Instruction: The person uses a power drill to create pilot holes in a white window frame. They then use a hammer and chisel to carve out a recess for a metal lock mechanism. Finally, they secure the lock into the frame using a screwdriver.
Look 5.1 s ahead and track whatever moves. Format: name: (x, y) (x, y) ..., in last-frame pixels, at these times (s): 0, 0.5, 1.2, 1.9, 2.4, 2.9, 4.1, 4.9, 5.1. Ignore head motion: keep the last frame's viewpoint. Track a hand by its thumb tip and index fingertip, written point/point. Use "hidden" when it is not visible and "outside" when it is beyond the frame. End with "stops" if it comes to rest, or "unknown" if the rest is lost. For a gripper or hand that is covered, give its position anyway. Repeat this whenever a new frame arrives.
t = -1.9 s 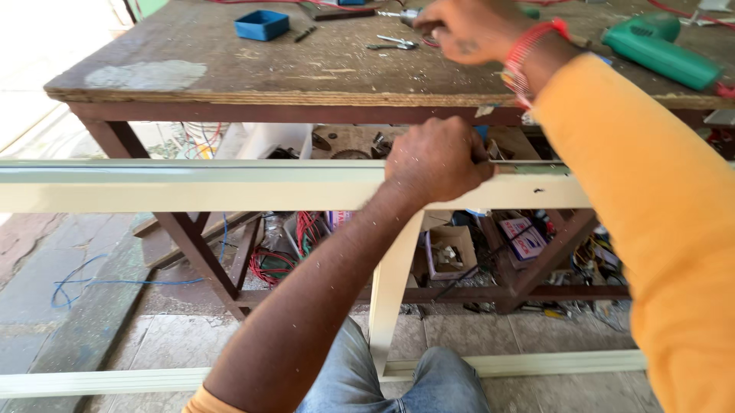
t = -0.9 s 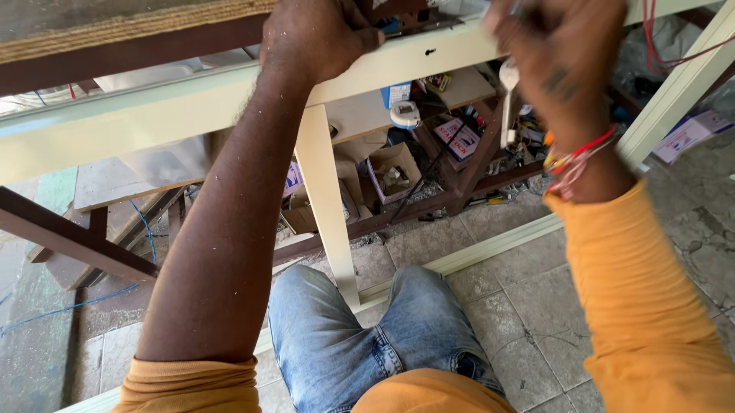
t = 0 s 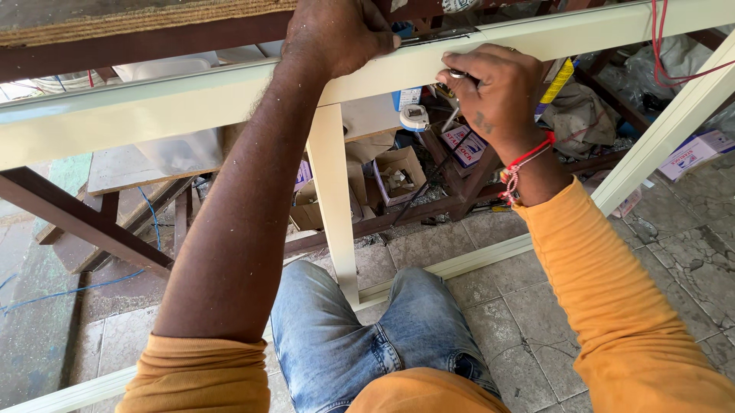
silver keys on a ring: (452, 94) (452, 112) (471, 107) stops
metal lock mechanism: (431, 39) (448, 42) (473, 35) (433, 52) (426, 61) (420, 57) (444, 9) (470, 8) (477, 8)
white window frame: (327, 92) (330, 98) (338, 99) (325, 112) (321, 118) (317, 114) (289, 54) (338, 32) (345, 34)
left hand: (393, 44)/(382, 33) (426, 40)/(416, 31) (448, 48)/(438, 35) (383, 69)/(373, 55) (376, 65)/(375, 59) (378, 66)/(371, 53) (390, 26)/(383, 15) (456, 29)/(449, 18) (468, 18)/(457, 9)
right hand: (446, 71)/(448, 58) (467, 69)/(455, 85) (479, 46)/(479, 31) (478, 54)/(476, 34) (476, 61)/(475, 42) (463, 56)/(462, 40) outside outside (507, 43)/(503, 49)

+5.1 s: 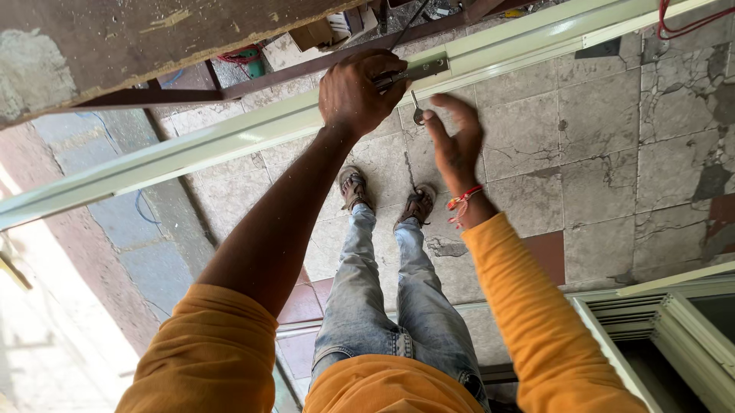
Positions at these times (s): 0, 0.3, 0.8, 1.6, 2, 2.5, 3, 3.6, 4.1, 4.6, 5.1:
silver keys on a ring: (418, 112) (421, 109) (413, 123) (421, 124) (424, 110) (425, 106) (427, 121) (422, 130) (423, 113) (426, 117) (424, 109)
metal lock mechanism: (416, 70) (421, 67) (422, 73) (425, 73) (428, 73) (432, 72) (432, 73) (431, 77) stops
left hand: (407, 82)/(401, 68) (410, 82)/(406, 68) (412, 84)/(407, 70) (414, 86)/(411, 73) (416, 85)/(413, 72) (420, 85)/(415, 72) (420, 85)/(416, 72) (420, 90)/(417, 77) stops
right hand: (430, 107)/(432, 101) (415, 108)/(414, 122) (420, 97)/(412, 118) (427, 109)/(420, 125) (414, 114)/(421, 120) (425, 113)/(422, 122) (429, 133)/(424, 142) (434, 110)/(424, 123) (430, 110)/(422, 124) (411, 116)/(423, 115) (425, 114)/(425, 128)

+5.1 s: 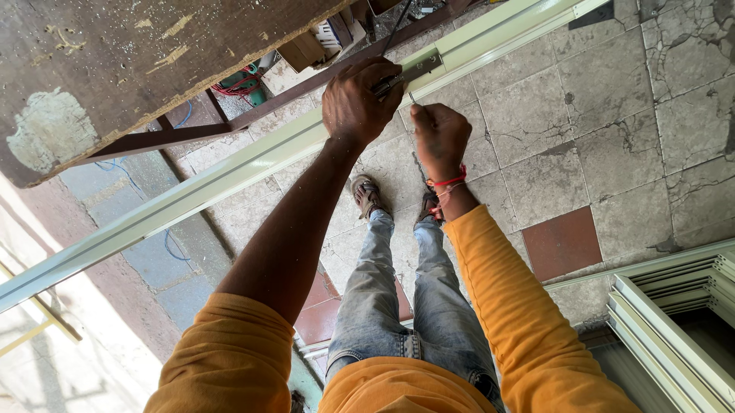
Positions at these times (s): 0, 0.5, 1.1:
silver keys on a ring: (413, 102) (418, 121) (415, 107)
right hand: (415, 106)/(417, 120) (424, 133)/(422, 142) (417, 105)/(413, 119)

